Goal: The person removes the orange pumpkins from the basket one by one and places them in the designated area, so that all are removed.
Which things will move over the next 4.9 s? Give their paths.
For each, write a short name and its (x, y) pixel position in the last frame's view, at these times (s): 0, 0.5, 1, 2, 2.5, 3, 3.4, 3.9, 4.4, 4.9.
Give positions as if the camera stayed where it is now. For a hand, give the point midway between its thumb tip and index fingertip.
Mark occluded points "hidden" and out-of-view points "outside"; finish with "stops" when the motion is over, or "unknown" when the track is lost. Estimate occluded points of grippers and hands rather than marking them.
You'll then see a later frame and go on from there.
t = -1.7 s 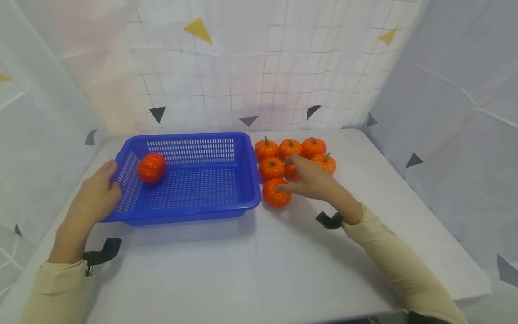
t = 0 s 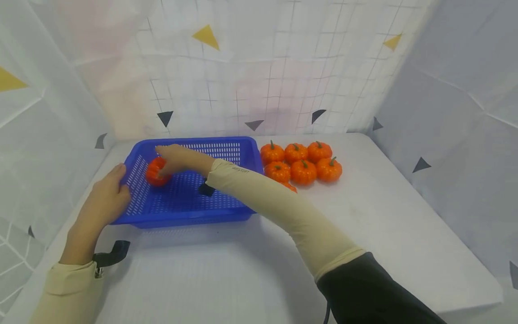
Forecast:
small orange pumpkin: (158, 172) (163, 177) (163, 183) (161, 170) (165, 168) (174, 166) (195, 164) (241, 163) (274, 169) (296, 178)
right hand: (160, 163) (161, 169) (168, 184) (163, 171) (166, 170) (174, 168) (195, 166) (239, 163) (275, 168) (297, 177)

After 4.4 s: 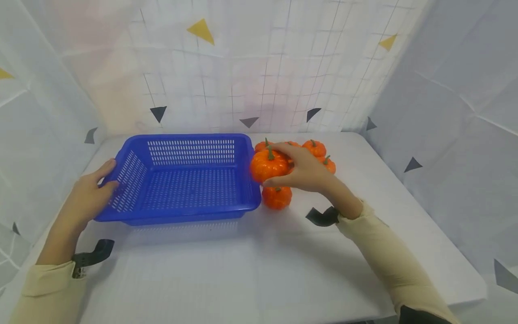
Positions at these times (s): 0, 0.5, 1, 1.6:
small orange pumpkin: (270, 167) (291, 176) (303, 179) (306, 184)
right hand: (271, 166) (292, 175) (304, 178) (309, 184)

